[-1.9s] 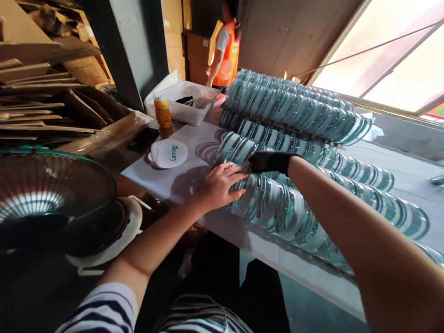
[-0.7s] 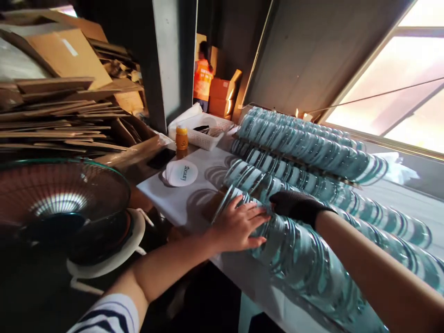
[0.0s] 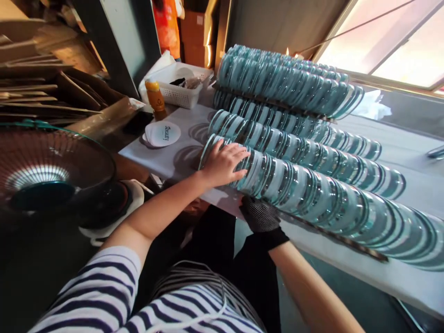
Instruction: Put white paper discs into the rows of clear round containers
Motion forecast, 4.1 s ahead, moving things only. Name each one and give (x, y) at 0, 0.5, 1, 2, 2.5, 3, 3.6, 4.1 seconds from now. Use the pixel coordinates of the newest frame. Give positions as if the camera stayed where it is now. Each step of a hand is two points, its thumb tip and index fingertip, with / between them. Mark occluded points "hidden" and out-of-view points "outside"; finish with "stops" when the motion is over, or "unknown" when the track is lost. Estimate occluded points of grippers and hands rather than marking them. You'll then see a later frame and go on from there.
left hand: (246, 171)/(251, 155) (272, 183)/(275, 163) (270, 181)/(273, 162) (294, 197)/(302, 174) (290, 191)/(298, 173) (313, 205)/(320, 181) (310, 202)/(316, 180) (333, 220)/(345, 195)

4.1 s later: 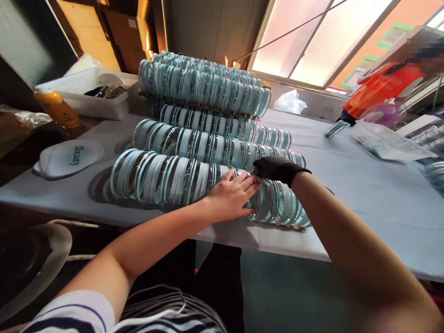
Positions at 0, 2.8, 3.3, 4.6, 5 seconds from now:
row of clear round containers: (214, 187) (183, 181) stops
left hand: (254, 208)/(260, 183) (86, 173)/(61, 151) (238, 190)/(237, 167) (257, 201)/(260, 175) (259, 200)/(258, 175)

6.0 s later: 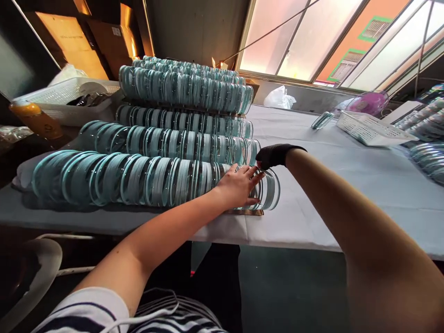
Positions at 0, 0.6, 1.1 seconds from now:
right hand: (263, 167)/(262, 170) (261, 168)/(262, 169) (272, 188)/(273, 192)

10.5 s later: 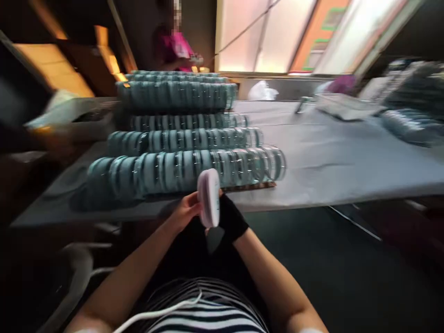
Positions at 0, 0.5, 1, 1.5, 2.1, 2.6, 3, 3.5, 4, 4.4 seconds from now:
stack of white printed paper discs: (211, 198) (205, 195) (219, 197) (216, 203) (185, 189) (187, 197) (200, 204) (203, 223) (195, 216) (201, 218)
thin stack of white printed paper discs: hidden hidden (111, 165) (76, 176) (56, 174) stops
left hand: (206, 202)/(211, 196) (198, 198)/(199, 202) (79, 171)/(82, 161) (54, 178)/(56, 174) (176, 196)/(177, 186) unknown
right hand: (217, 190)/(208, 193) (214, 190)/(207, 190) (216, 191)/(212, 187) (221, 190)/(218, 193) (191, 190)/(189, 188) (194, 211)/(202, 205) (205, 211)/(204, 209) (212, 217)/(202, 213) (204, 212)/(200, 209) (210, 211)/(206, 210)

